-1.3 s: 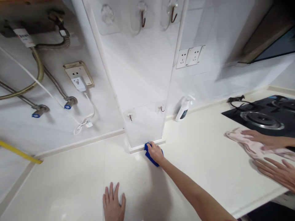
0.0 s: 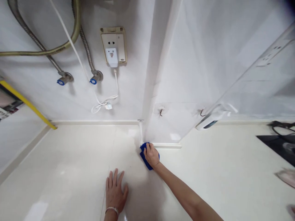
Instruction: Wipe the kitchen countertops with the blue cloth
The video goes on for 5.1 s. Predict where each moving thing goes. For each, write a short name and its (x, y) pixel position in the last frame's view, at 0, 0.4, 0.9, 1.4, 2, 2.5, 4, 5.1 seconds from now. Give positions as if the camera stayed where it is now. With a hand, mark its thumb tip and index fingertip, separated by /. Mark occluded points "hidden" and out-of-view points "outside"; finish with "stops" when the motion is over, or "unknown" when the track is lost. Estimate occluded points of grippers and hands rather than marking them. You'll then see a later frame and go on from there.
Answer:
blue cloth: (149, 156) (144, 156) (138, 164) (130, 143) (131, 137) (131, 171) outside (86, 215)
left hand: (124, 185)/(123, 173) (124, 185)/(123, 173) (123, 185)/(123, 173) (125, 186)/(124, 174) (127, 189)/(125, 175) (123, 190)/(126, 182) outside/(46, 218) outside/(45, 218)
right hand: (145, 149)/(145, 145) (140, 151)/(137, 145) (139, 171)/(134, 160) (130, 148)/(128, 139) (129, 140)/(128, 133) (133, 180)/(126, 169) outside outside/(79, 207)

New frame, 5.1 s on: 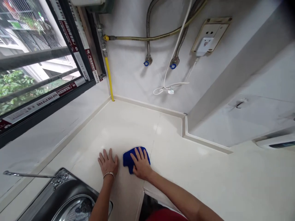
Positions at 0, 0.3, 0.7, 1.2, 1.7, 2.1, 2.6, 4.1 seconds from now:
blue cloth: (135, 160) (144, 163) (155, 164) (158, 162) (160, 155) (151, 131) (145, 115) (107, 145)
left hand: (115, 156)/(110, 150) (115, 155)/(110, 149) (117, 153)/(110, 148) (116, 154)/(110, 148) (116, 156)/(110, 150) (115, 157)/(110, 151) (114, 159)/(110, 152) (119, 164)/(113, 155)
right hand: (133, 168)/(131, 153) (145, 171)/(141, 158) (162, 164)/(162, 154) (166, 156)/(162, 151) (155, 160)/(154, 149) (147, 134)/(148, 127) (139, 115)/(142, 111) (104, 152)/(100, 144)

